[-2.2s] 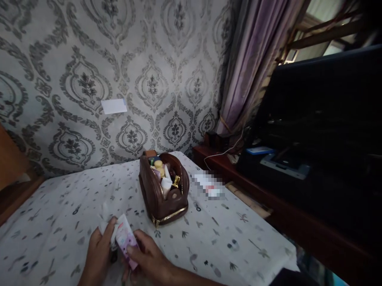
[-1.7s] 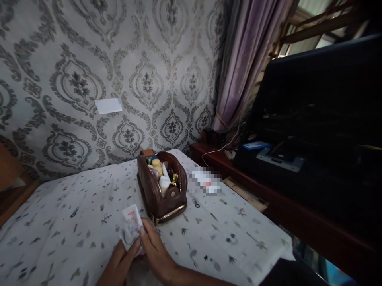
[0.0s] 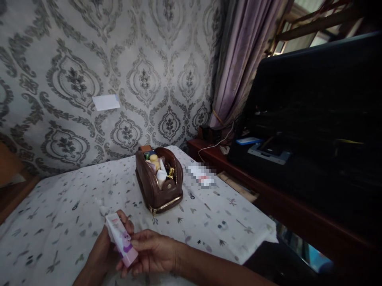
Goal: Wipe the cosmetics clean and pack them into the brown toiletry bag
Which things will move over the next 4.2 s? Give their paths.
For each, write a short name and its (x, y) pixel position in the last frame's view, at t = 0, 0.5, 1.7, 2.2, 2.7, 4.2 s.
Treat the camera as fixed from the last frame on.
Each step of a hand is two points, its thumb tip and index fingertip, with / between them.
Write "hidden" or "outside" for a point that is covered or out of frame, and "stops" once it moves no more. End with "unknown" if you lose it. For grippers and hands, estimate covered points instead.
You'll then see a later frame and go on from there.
pink and white cosmetic tube: (122, 239) (162, 155) (164, 151) (160, 156) stops
white wet wipe: (107, 222) (121, 226) (122, 228) (121, 227) (122, 226) (125, 228)
left hand: (115, 218)/(122, 223) (128, 215)/(131, 220) (128, 215)/(131, 222) (128, 216)/(131, 222) (129, 216)/(132, 222) (131, 217)/(133, 224)
right hand: (134, 242)/(120, 254) (163, 165)/(163, 161) (166, 152)/(164, 149) (165, 157)/(163, 154) (167, 150)/(165, 149) (164, 159)/(164, 155)

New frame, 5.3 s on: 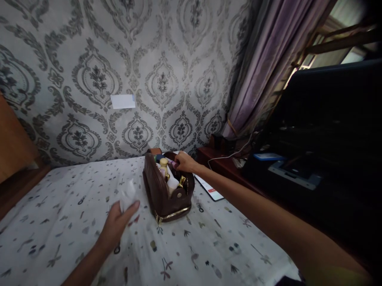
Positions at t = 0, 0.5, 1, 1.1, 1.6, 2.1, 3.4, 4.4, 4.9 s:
white wet wipe: (128, 198) (180, 159) (181, 151) (180, 149) (182, 160) (145, 149) (132, 208) (135, 212) (137, 213)
left hand: (144, 199)/(139, 207) (172, 164)/(172, 161) (172, 161)/(172, 159) (173, 159)/(171, 158) (173, 165)/(175, 167) (149, 151)/(150, 149) (140, 206)/(141, 207) (142, 213)/(141, 210) (142, 214)/(142, 210)

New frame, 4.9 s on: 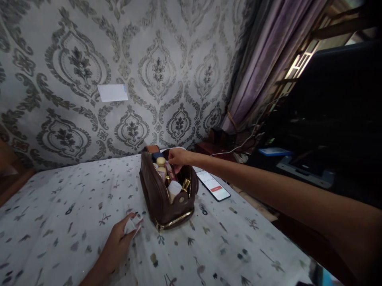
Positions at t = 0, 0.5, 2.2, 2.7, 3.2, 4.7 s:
white wet wipe: (133, 225) (130, 223) (73, 229) stops
left hand: (139, 224)/(140, 217) (139, 219)/(138, 214) (142, 154)/(142, 149) (145, 154)/(143, 148) (150, 155)/(144, 150) (173, 176)/(174, 170)

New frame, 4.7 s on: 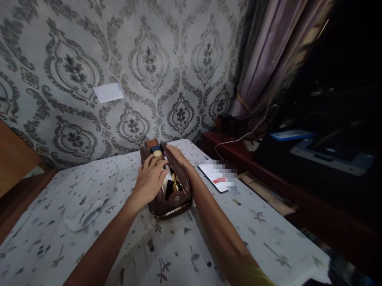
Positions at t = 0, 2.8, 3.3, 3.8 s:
left hand: (166, 169)/(168, 163) (153, 133)/(152, 130) (157, 138)/(158, 135) (154, 150)/(162, 146)

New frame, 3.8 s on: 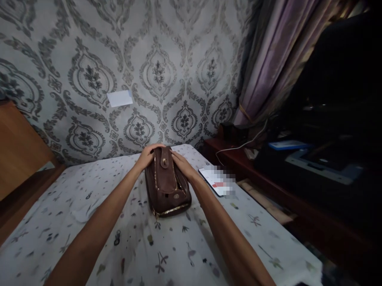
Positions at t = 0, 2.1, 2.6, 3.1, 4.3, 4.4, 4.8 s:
left hand: (159, 152)/(166, 148) (155, 143)/(153, 144) (157, 140)/(156, 139) unknown

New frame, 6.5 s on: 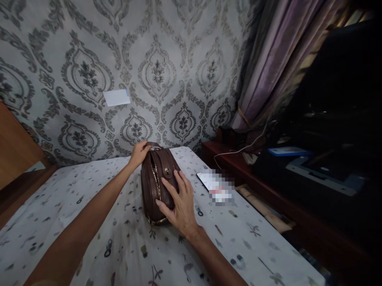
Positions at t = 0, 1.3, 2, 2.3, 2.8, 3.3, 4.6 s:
left hand: (150, 146)/(151, 149) (164, 144)/(160, 144) (153, 148)/(149, 151) (152, 148)/(147, 152) (154, 147)/(152, 152) unknown

